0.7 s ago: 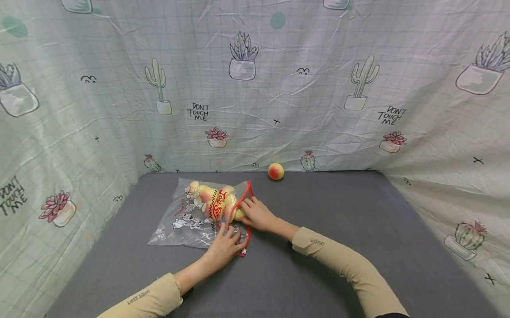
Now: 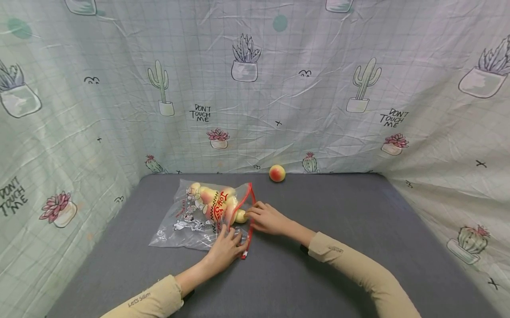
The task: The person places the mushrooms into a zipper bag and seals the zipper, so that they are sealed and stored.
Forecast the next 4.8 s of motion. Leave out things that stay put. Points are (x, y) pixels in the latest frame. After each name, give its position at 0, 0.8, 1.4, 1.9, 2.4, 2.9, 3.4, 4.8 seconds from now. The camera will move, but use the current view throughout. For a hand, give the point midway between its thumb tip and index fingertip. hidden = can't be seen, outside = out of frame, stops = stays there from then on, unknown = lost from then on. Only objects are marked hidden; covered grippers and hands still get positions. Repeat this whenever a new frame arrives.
right hand: (246, 221) (247, 226) (243, 225) (240, 226) (240, 225) (240, 225) (247, 223) (271, 198)

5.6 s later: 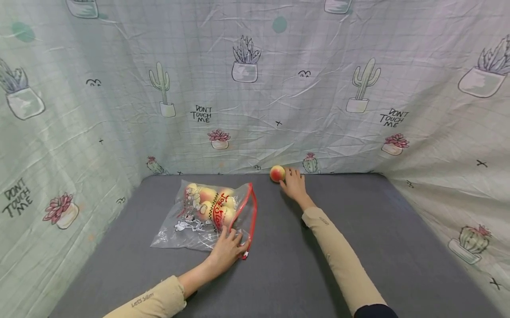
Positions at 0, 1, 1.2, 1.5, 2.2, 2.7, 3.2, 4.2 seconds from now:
yellow and red toy mushroom: (277, 174) (277, 173) (277, 173) (276, 175) (277, 180) (279, 181) (277, 180) (279, 192)
right hand: (280, 175) (273, 172) (273, 173) (273, 175) (275, 179) (276, 181) (274, 182) (276, 196)

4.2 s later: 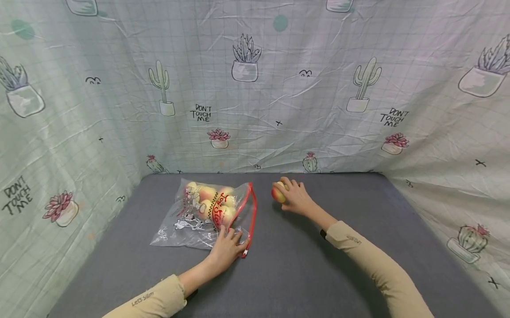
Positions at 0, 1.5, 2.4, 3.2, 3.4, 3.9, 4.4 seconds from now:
yellow and red toy mushroom: (279, 192) (263, 213) (250, 219) (243, 219) (242, 219) (245, 217) (246, 217)
right hand: (276, 195) (261, 215) (249, 221) (242, 221) (242, 220) (249, 217) (252, 220)

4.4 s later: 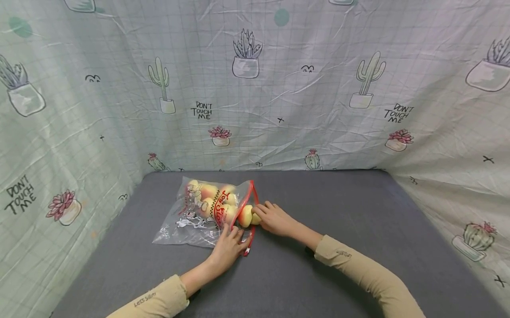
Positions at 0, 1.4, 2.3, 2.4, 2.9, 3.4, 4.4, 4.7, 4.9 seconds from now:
yellow and red toy mushroom: (248, 216) (246, 215) (242, 214) (241, 214) (237, 214) stops
right hand: (254, 218) (250, 220) (246, 219) (246, 220) (245, 221) stops

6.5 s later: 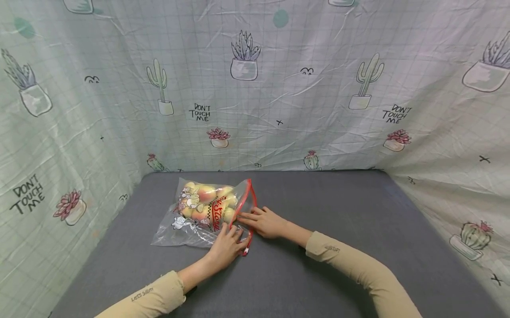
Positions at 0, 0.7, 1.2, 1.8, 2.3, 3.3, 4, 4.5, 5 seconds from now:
left hand: (246, 246) (246, 243) (250, 245) (244, 254) (232, 260) (230, 257) (230, 257) (229, 258) (233, 254)
right hand: (244, 225) (254, 225) (257, 230) (255, 238) (250, 248) (245, 256) (245, 255) (243, 255) (241, 247)

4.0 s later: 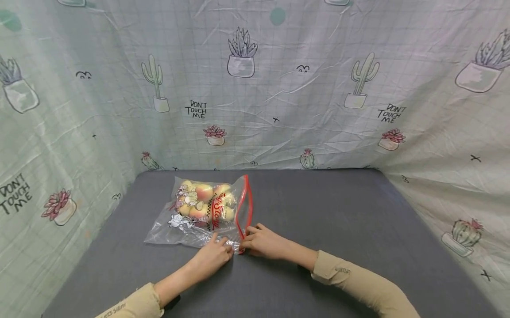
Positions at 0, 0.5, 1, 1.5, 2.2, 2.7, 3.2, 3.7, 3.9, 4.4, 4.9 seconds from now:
left hand: (227, 256) (226, 258) (230, 253) (234, 245) (235, 238) (235, 238) (234, 238) (234, 238) (233, 238) (237, 236) (238, 235)
right hand: (242, 255) (240, 254) (238, 246) (238, 240) (237, 237) (238, 235) (237, 234) (237, 234) stops

